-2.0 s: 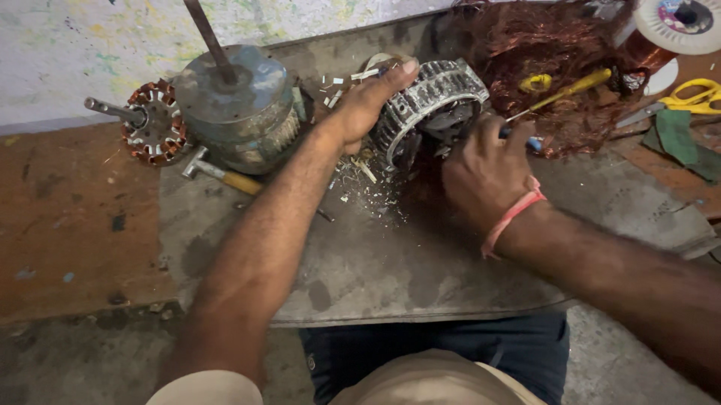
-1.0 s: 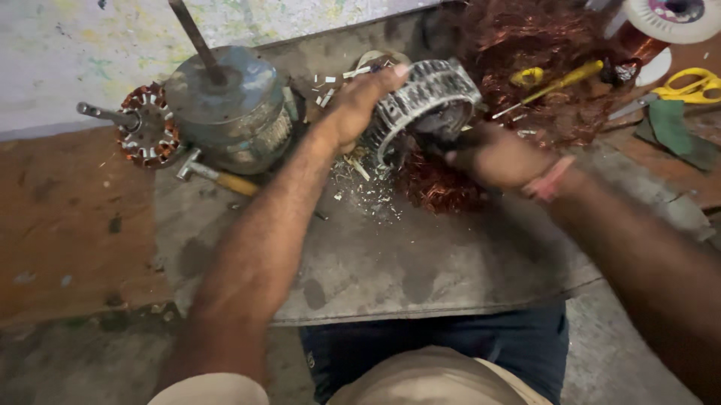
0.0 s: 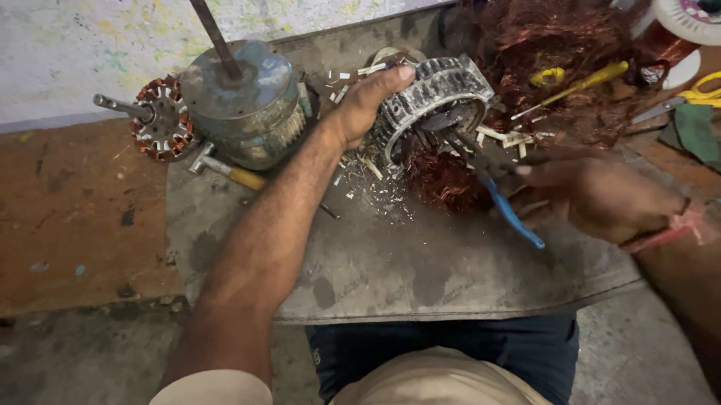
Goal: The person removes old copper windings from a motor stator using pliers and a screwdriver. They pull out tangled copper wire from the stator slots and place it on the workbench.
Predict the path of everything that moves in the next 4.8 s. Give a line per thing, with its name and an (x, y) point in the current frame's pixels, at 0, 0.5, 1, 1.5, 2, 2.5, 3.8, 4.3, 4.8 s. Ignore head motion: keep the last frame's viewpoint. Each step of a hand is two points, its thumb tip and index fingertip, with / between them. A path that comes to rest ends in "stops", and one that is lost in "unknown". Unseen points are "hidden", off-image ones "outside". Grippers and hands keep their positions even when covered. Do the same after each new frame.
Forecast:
blue-handled pliers: (491, 186) (476, 195) (450, 176) (433, 169) (422, 168) (433, 165) (548, 197) (544, 135) (556, 145)
small tangled copper wire bundle: (445, 180) (445, 180) (445, 180) (445, 180) (445, 180) (445, 180) (445, 180) (445, 180) (460, 152)
left hand: (403, 77)/(405, 74) (401, 77)/(403, 74) (403, 78)/(408, 75) (406, 80)/(415, 86) (402, 77)/(418, 82) (403, 80)/(405, 80) (399, 77)/(405, 76) (398, 87)/(400, 82) (398, 83)/(414, 74)
right hand: (522, 168)/(496, 178) (516, 194)/(485, 205) (485, 167)/(458, 189) (478, 157)/(450, 186) (481, 163)/(430, 189) (478, 155)/(433, 176) (575, 191)/(552, 213) (532, 168)/(553, 141) (429, 184)/(447, 157)

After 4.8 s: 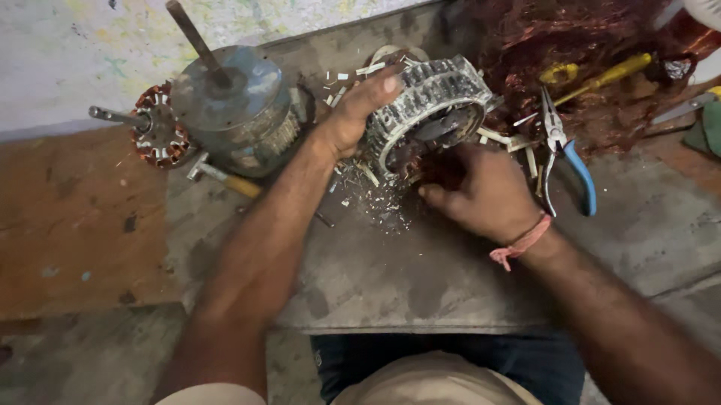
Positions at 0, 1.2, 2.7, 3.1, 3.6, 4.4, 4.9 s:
small tangled copper wire bundle: (439, 171) (437, 175) (428, 182) (436, 180) (439, 184) (441, 187) (446, 182)
left hand: (393, 85)/(415, 72) (386, 90)/(395, 85) (400, 77)/(406, 73) (408, 90)/(414, 90) (409, 85)/(418, 84) (409, 90)/(422, 88) (406, 85)/(428, 100)
right hand: (427, 191)/(447, 161) (432, 199)/(431, 151) (417, 204)/(427, 164) (433, 209)/(431, 174) (433, 214)/(442, 183) (443, 212)/(455, 176) (448, 202)/(466, 170)

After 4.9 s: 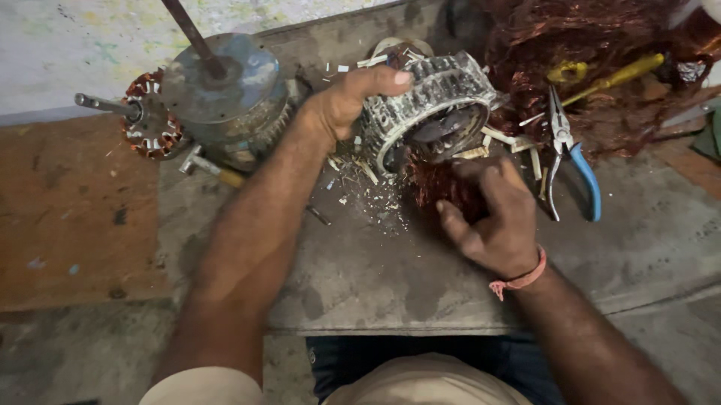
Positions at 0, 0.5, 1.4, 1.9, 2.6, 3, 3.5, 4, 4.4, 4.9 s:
small tangled copper wire bundle: (446, 187) (455, 178) (463, 177) (459, 176) (439, 159) (451, 169) (450, 167) (451, 170) stops
left hand: (406, 82)/(428, 97) (410, 78)/(421, 67) (427, 78)/(397, 46) (412, 79)/(416, 66) (416, 79)/(431, 67) (417, 85)/(430, 75) (423, 73)/(423, 80) (406, 80)/(401, 78) (394, 70)/(403, 73) (392, 72)/(394, 70)
right hand: (446, 203)/(465, 170) (486, 169)/(490, 155) (471, 149)/(479, 131) (441, 173)/(491, 115) (432, 143)/(495, 53) (454, 131)/(482, 65) (455, 134)/(490, 64) (440, 136)/(490, 64) (453, 126)/(492, 79) (453, 126)/(494, 85)

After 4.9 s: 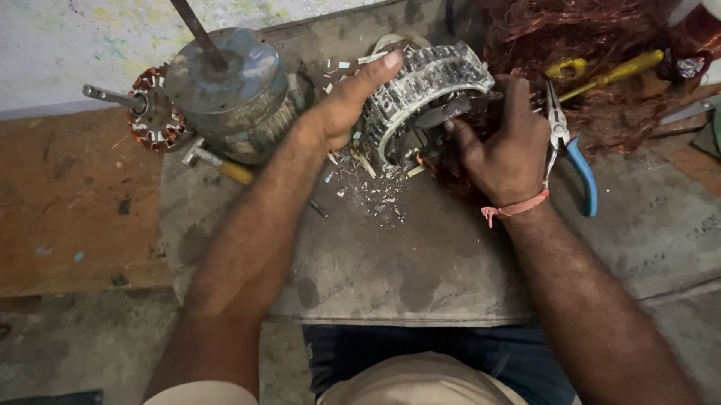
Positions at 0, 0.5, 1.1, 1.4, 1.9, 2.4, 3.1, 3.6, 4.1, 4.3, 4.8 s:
silver ribbed motor stator housing: (428, 104) (431, 101) (428, 103) (430, 100) (429, 99) (426, 100) (404, 95) (405, 89) (409, 91) stops
yellow screwdriver: (598, 81) (598, 81) (598, 81) (598, 81) (598, 81) (598, 81) (614, 75) (470, 184) (449, 198) stops
small tangled copper wire bundle: (453, 163) (457, 165) (456, 166) (459, 165) (461, 162) (465, 164) (451, 160) (458, 132) (457, 143) stops
left hand: (389, 65)/(393, 64) (388, 54)/(396, 49) (386, 60)/(397, 62) (393, 58)/(399, 60) (386, 59)/(400, 57) (387, 61)/(403, 58) (354, 45)/(360, 46) (348, 44)/(366, 51) (351, 47)/(357, 51) (351, 45)/(357, 47) (355, 49)/(364, 50)
right hand: (450, 120)/(491, 78) (453, 120)/(493, 79) (454, 121)/(495, 82) (456, 122)/(495, 85) (455, 126)/(495, 79) (501, 114)/(539, 85) (626, 83)/(639, 56) (500, 227)/(490, 191) (454, 220)/(443, 182) (455, 221)/(443, 185) (454, 211)/(433, 180)

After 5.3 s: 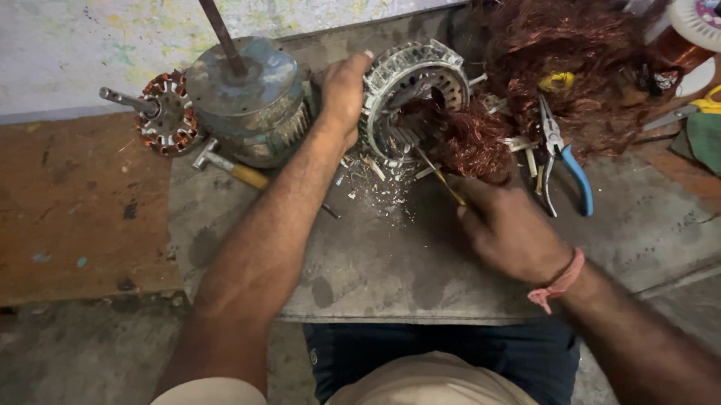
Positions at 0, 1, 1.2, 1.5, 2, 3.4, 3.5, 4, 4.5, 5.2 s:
yellow screwdriver: (457, 197) (461, 193) (465, 197) (464, 194) (444, 172) (433, 173) (425, 180) (525, 221) (438, 327) hidden
small tangled copper wire bundle: (475, 143) (475, 143) (475, 143) (475, 143) (475, 143) (471, 152) (467, 165) stops
left hand: (363, 55)/(380, 65) (364, 55)/(379, 64) (365, 54)/(375, 61) (363, 57)/(377, 63) (367, 58)/(368, 59) (375, 61)/(375, 63) (380, 64)/(378, 59) (373, 61)/(373, 59) (373, 63)/(373, 60) (393, 72)/(395, 61)
right hand: (463, 210)/(449, 181) (467, 205)/(447, 177) (475, 207)/(457, 180) (475, 206)/(456, 182) (466, 199)/(458, 188) (436, 200)/(437, 193) (440, 224)/(431, 185) (536, 216)/(533, 183) (498, 216)/(505, 198) (542, 178)/(568, 174)

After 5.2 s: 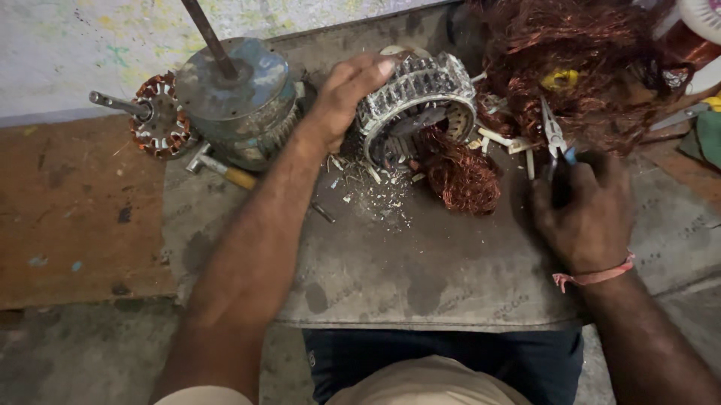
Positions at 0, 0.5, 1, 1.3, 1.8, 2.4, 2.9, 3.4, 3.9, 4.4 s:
silver ribbed motor stator housing: (417, 111) (425, 107) (423, 116) (418, 117) (415, 114) (416, 108) (417, 111) (423, 112) (437, 112) (434, 113)
blue-handled pliers: (560, 155) (580, 166) (487, 219) (488, 188) (470, 180) (443, 142) (433, 154) (445, 160) (457, 166) (470, 173)
small tangled copper wire bundle: (462, 177) (478, 159) (484, 154) (487, 146) (492, 145) (504, 118) (504, 118) (504, 118) (483, 150) (464, 181)
left hand: (385, 74)/(389, 60) (392, 57)/(385, 51) (399, 83)/(406, 78) (393, 91)/(403, 82) (387, 91)/(396, 76) (389, 86)/(405, 92) (388, 88)/(404, 86) (401, 94)/(411, 70) (461, 111)/(457, 42) (457, 121)/(454, 47)
right hand: (542, 181)/(569, 176) (559, 192)/(574, 184) (482, 251)/(497, 236) (484, 212)/(501, 199) (483, 227)/(484, 205) (458, 178)/(472, 169) (453, 180)/(470, 174) (443, 171)/(452, 171) (461, 158)/(477, 167) (447, 147)/(450, 158)

